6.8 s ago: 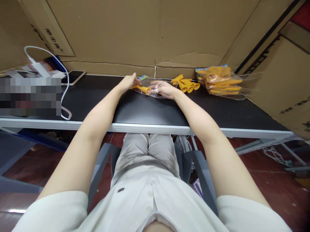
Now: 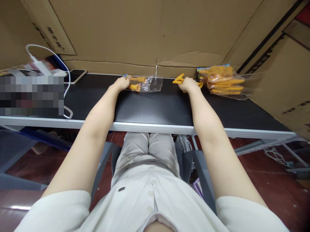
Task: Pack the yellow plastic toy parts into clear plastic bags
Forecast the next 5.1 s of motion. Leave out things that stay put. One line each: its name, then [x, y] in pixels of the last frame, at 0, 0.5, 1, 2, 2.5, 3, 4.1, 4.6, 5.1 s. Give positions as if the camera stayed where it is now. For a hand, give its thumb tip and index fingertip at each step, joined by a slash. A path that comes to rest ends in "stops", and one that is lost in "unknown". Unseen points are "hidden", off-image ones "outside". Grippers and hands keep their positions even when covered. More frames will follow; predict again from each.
clear plastic bag with colorful header: [143, 85] [139, 84] [139, 84] [147, 90] [146, 90] [146, 89] [150, 87] stops
yellow plastic toy part: [137, 90] [134, 88] [135, 89] [139, 94] [139, 94] [139, 93] [145, 90] [142, 90] [142, 90]
yellow plastic toy part: [187, 86] [168, 88] [159, 85] [159, 85] [155, 84] [148, 84] [152, 83] stops
right hand: [180, 86]/[183, 83] [174, 89]/[167, 87] [166, 88]/[162, 86] [165, 87]/[163, 84] [161, 87]/[161, 85] [157, 92]/[153, 90] [154, 90]/[153, 84] [143, 92]/[145, 93] unknown

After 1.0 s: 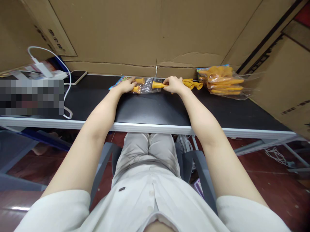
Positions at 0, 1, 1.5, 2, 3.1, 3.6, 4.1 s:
clear plastic bag with colorful header: [139, 85] [147, 90] [146, 90] [146, 90] [150, 88] stops
yellow plastic toy part: [136, 90] [139, 94] [139, 94] [139, 94] [145, 91] [142, 91] [142, 91]
yellow plastic toy part: [139, 81] [145, 86] [142, 86] [140, 84] hidden hidden hidden
yellow plastic toy part: [159, 85] [159, 85] [155, 84] [148, 85] [152, 83] stops
left hand: [136, 84]/[136, 78] [143, 84]/[143, 78] [138, 75]/[134, 76] [135, 74]/[135, 76] [139, 77]/[140, 80] stops
right hand: [166, 88]/[162, 87] [165, 87]/[163, 85] [161, 87]/[161, 85] [157, 92]/[153, 91] [154, 90]/[153, 85] [143, 93]/[145, 94] unknown

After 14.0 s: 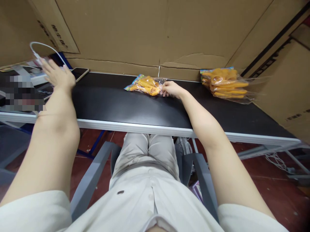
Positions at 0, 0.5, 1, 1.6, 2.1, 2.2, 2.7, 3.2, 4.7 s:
clear plastic bag with colorful header: [146, 86] [147, 86] [151, 91] [156, 96] [153, 98] [152, 99] [151, 98] [152, 99] [150, 101]
left hand: [67, 63]/[48, 57] [145, 76]/[146, 79] [147, 79]/[147, 83] [143, 79]/[143, 81] [148, 83]/[145, 82] [147, 85]/[143, 83] [145, 82]/[143, 81] [139, 88]/[141, 84] [147, 80]/[149, 82]
right hand: [161, 90]/[162, 90] [155, 79]/[161, 85] [171, 81]/[170, 82] [170, 83]/[169, 81] [164, 85]/[165, 83] [164, 84]/[165, 83] [166, 85]/[166, 83] [171, 90]/[169, 86] [157, 90]/[163, 89]

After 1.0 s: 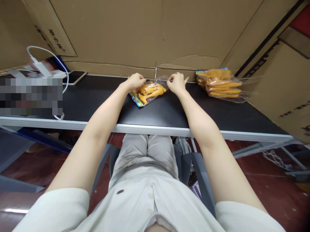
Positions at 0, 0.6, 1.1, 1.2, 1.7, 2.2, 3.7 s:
clear plastic bag with colorful header: [148, 92] [153, 97] [151, 99] [150, 100] [149, 99] [149, 100] [147, 102]
left hand: [144, 81]/[144, 85] [140, 80]/[140, 83] [146, 85]/[142, 84] [144, 86]/[140, 84] [142, 84]/[141, 82] [137, 89]/[138, 85] [144, 81]/[147, 83]
right hand: [167, 82]/[167, 83] [166, 83]/[166, 82] [161, 86]/[162, 84] [161, 85]/[162, 84] [163, 86]/[163, 84] [167, 91]/[166, 87] [154, 91]/[159, 90]

